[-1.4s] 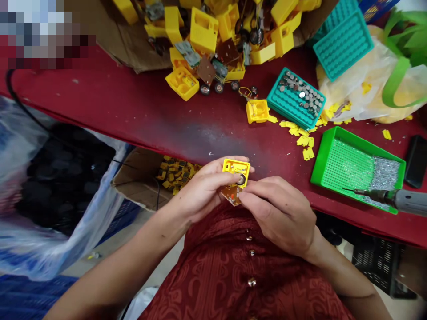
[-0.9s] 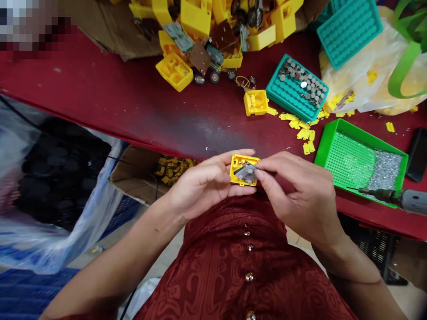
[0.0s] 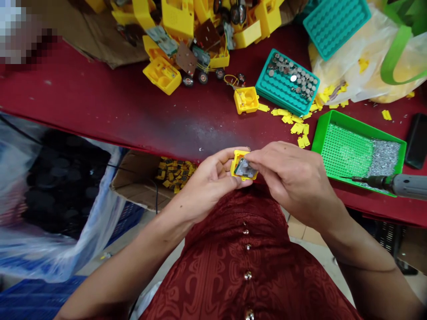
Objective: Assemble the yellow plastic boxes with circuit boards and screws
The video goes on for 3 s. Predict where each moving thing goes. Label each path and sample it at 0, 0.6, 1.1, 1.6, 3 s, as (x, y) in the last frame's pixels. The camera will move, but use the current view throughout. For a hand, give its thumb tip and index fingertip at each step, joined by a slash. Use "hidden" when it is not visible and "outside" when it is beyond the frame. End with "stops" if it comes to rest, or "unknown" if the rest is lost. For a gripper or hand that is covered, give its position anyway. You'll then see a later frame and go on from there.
yellow plastic box: (244, 165) (246, 167) (249, 162) (275, 160) (298, 161)
small circuit board: (245, 168) (246, 168) (249, 163) (275, 160) (298, 161)
gray electric screwdriver: (404, 185) (404, 185) (404, 185) hidden outside
left hand: (254, 182)/(252, 154) (255, 166)/(256, 155) (255, 160)/(255, 149) (289, 161)/(282, 148) (311, 162)/(301, 153)
right hand: (256, 164)/(245, 169) (254, 160)/(247, 161) (264, 168)/(256, 161) unknown

